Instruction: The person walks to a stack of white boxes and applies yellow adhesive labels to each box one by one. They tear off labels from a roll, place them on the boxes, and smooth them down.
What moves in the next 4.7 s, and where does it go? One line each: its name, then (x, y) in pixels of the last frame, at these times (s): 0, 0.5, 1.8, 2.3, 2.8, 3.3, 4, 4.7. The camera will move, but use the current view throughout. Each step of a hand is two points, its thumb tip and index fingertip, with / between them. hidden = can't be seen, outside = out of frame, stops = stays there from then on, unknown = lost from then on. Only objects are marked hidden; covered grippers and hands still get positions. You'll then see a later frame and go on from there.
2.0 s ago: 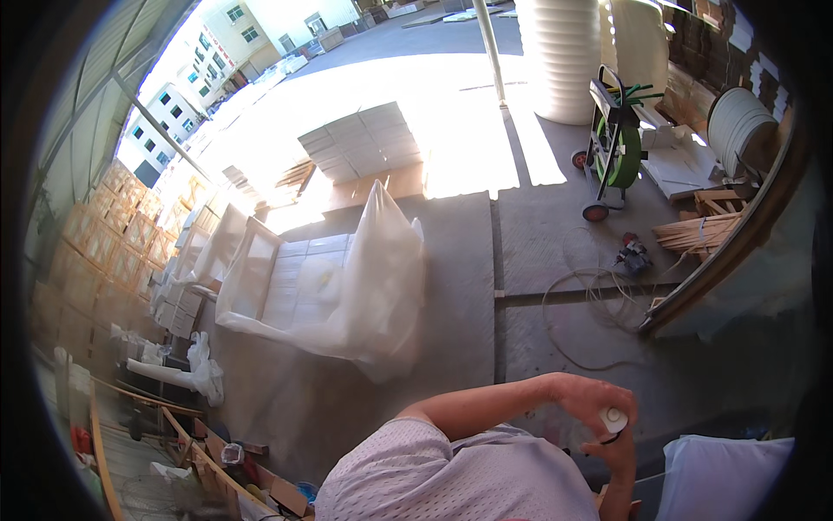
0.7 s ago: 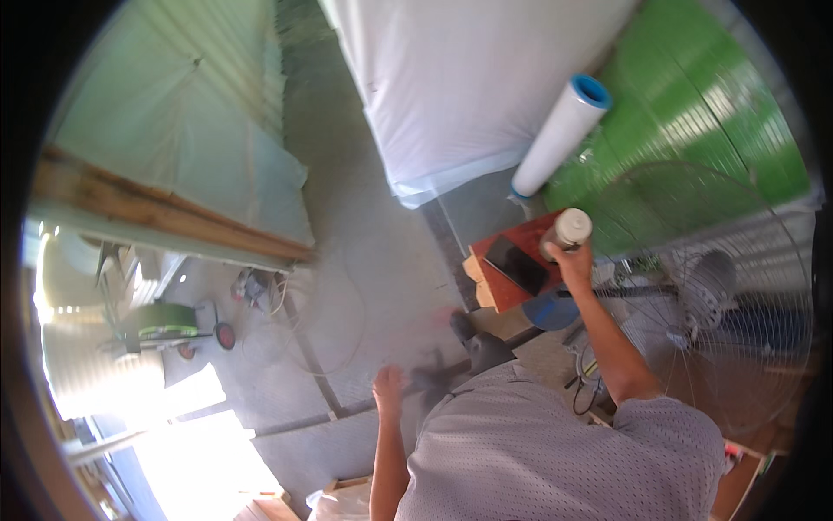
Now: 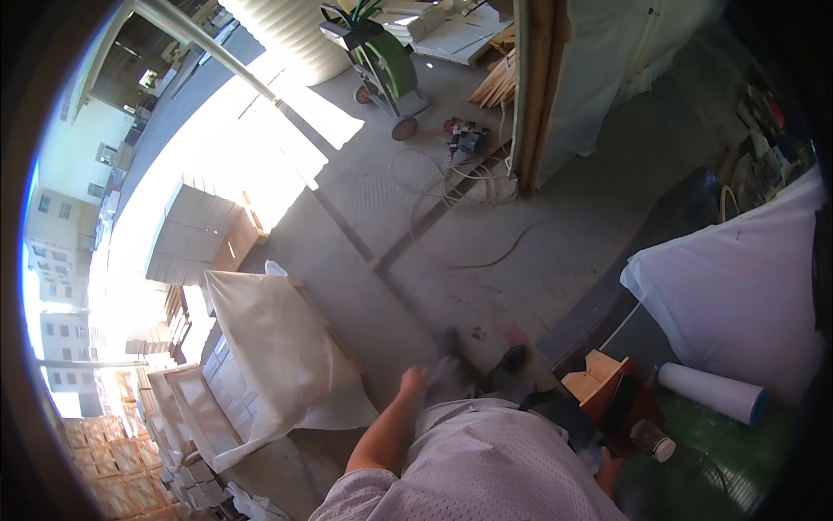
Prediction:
white plastic tub of yellow paper scraps: (239, 380) (239, 380) (239, 380) (247, 381) (242, 364) (203, 306) (163, 291) (148, 325)
left hand: (425, 370)/(423, 375) (371, 363)/(374, 367) (267, 369)/(272, 373) (266, 365)/(270, 374) (261, 356)/(268, 358) (220, 300)/(226, 301) (174, 289)/(176, 290) (153, 338)/(156, 338)
right hand: (610, 441)/(623, 440) (579, 355)/(592, 349) (310, 195)/(316, 196) (272, 206)/(282, 202) (263, 188)/(269, 187) (216, 232)/(222, 229) (182, 283)/(188, 283) (157, 315)/(162, 316)

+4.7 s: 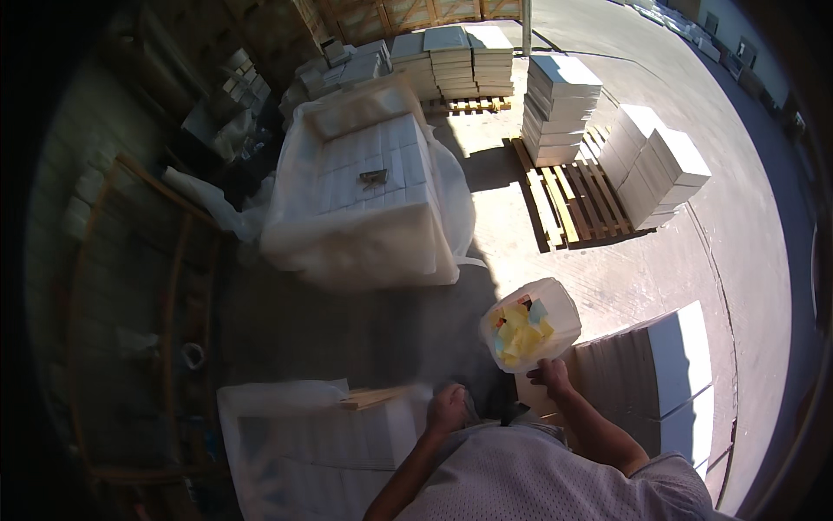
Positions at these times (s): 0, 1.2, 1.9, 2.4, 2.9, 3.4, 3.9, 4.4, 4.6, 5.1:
white plastic tub of yellow paper scraps: (530, 326) (420, 138) (386, 139) stops
metal staple gun: (374, 177) (374, 177) (374, 177) (374, 179) (373, 176) (404, 182) (399, 178) (379, 177) stops
small stack of white labels: hidden hidden hidden hidden hidden (384, 188) (386, 187) (366, 210) (371, 202) (368, 180)
left hand: (465, 391)/(465, 386) (386, 220)/(392, 223) (405, 187)/(412, 191) (399, 201)/(406, 204) (388, 214)/(390, 216) (386, 189)/(378, 190) (385, 190)/(381, 189) (368, 208)/(369, 210) (364, 201)/(368, 201) (356, 183)/(366, 181)
right hand: (540, 362)/(532, 364) (442, 153)/(442, 160) (404, 148)/(409, 156) (380, 184)/(380, 176) (384, 181)/(379, 171) (416, 188)/(408, 178) (409, 185)/(404, 176) (386, 182)/(389, 177) (379, 181)/(380, 177) (372, 174)/(376, 181)

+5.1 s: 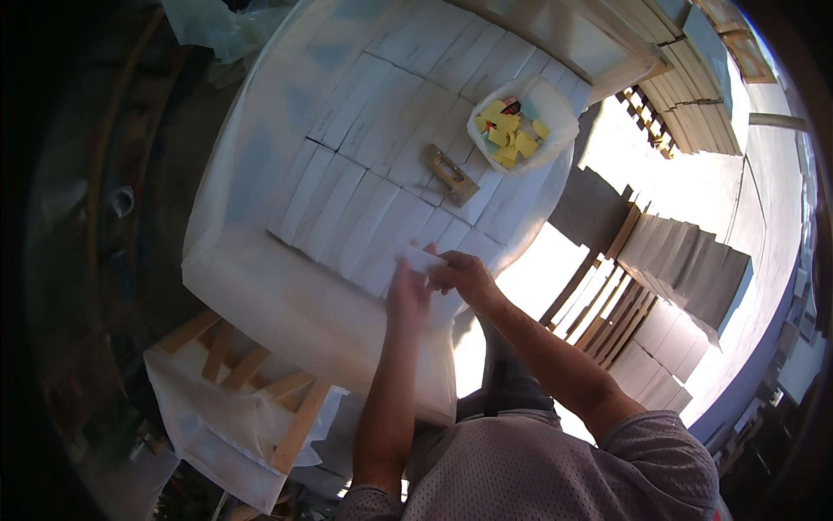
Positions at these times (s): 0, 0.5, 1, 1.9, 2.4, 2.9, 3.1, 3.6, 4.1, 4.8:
small stack of white labels: (420, 260) (451, 343) (454, 352) (461, 353) (462, 351) (461, 350) (461, 349) (461, 343) (469, 339) (482, 299)
white adhesive label: hidden hidden hidden hidden hidden hidden hidden hidden (482, 332) (511, 301)
left hand: (395, 257)/(417, 243) (448, 324)/(471, 341) (441, 324)/(470, 340) (463, 348)/(465, 345) (464, 346)/(465, 345) (463, 340)/(462, 348) (469, 342)/(462, 350) (459, 335)/(460, 340) (472, 335)/(467, 333) (493, 294)/(492, 298)
right hand: (434, 270)/(431, 273) (459, 335)/(463, 328) (465, 335)/(462, 331) (486, 340)/(473, 340) (482, 339)/(475, 340) (479, 341)/(476, 342) (474, 338)/(475, 340) (483, 333)/(479, 328) (487, 327)/(485, 330) (509, 293)/(504, 293)

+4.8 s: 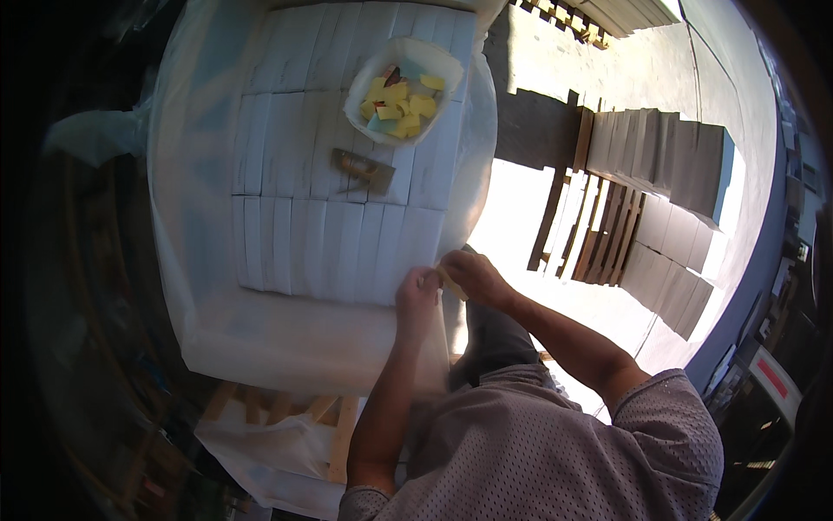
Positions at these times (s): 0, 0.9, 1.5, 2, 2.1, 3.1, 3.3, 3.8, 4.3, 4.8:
small stack of white labels: (426, 281) hidden hidden (433, 251) (429, 256) (434, 293) (433, 296) (430, 301) (426, 300) (429, 291)
white adhesive label: (446, 277) (436, 189) stops
left hand: (434, 273)/(435, 277) (419, 184)/(416, 177) (440, 221)/(436, 202) (431, 229)/(441, 233) (421, 231)/(441, 237) (431, 279)/(436, 281) stops
right hand: (446, 268)/(445, 268) (451, 184)/(454, 185) (448, 183)/(455, 182) (451, 207)/(452, 210) (444, 240)/(440, 233) (451, 277)/(447, 279) (453, 275)/(447, 284) (446, 281)/(441, 286) (444, 278)/(440, 285) (439, 280)/(440, 281)

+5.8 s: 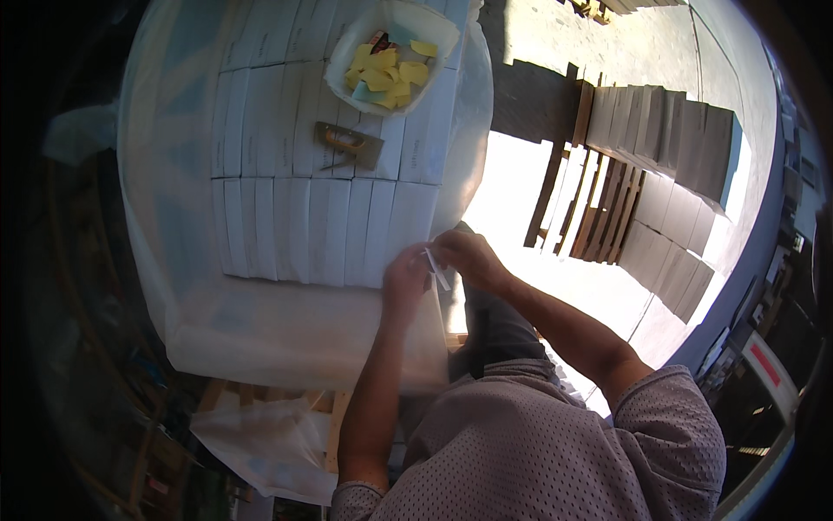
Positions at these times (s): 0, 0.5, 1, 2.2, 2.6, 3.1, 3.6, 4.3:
small stack of white labels: (432, 267) hidden hidden hidden hidden hidden (405, 282) (402, 291)
white adhesive label: (432, 253) (445, 205) (466, 198) (410, 271) (410, 270) (402, 270) hidden hidden
left hand: (425, 253)/(431, 251) (417, 206)/(416, 211) (367, 98)/(359, 100) (415, 287)/(417, 290) (411, 286)/(412, 292) (408, 288)/(406, 293) (385, 262)/(410, 264) (384, 273)/(404, 279)
right hand: (439, 249)/(436, 251) (460, 198)/(457, 199) (470, 199)/(471, 200) (420, 270)/(424, 270) (420, 267)/(425, 265) (414, 261)/(414, 259) (410, 287)/(400, 268) (416, 268)/(416, 269)

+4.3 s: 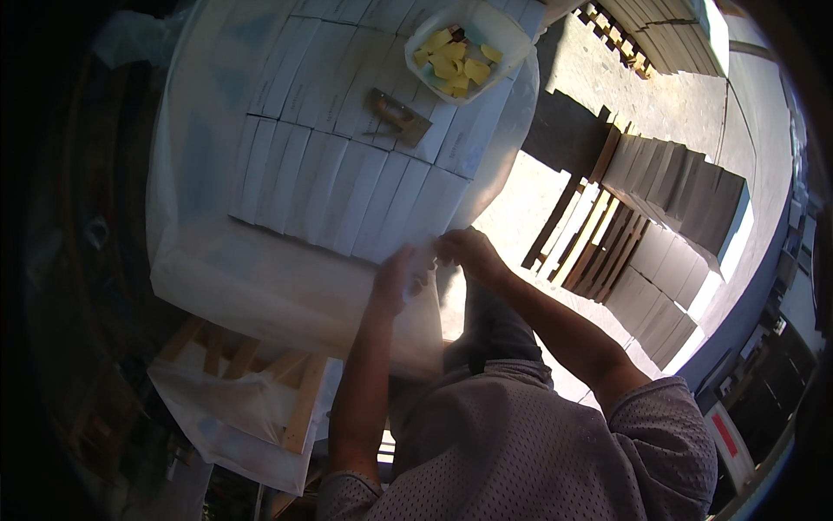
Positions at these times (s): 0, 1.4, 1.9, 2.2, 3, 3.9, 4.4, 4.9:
small stack of white labels: (419, 267) (421, 267) (427, 262) (425, 261) (434, 251) hidden hidden hidden
white adhesive label: hidden hidden hidden hidden (439, 243) (488, 170) (428, 148) (427, 145)
left hand: (407, 245)/(423, 256) (424, 253)/(426, 255) (433, 257)/(424, 262) (424, 251)/(423, 254) (435, 242)/(439, 242) (444, 70)/(435, 69) (424, 168)/(423, 158) (430, 174)/(424, 155)
right hand: (440, 247)/(438, 249) (443, 248)/(438, 255) (436, 255)/(439, 256) (440, 249)/(437, 246) (444, 241)/(443, 246) (499, 166)/(495, 169) (442, 142)/(443, 143) (439, 138)/(443, 139)

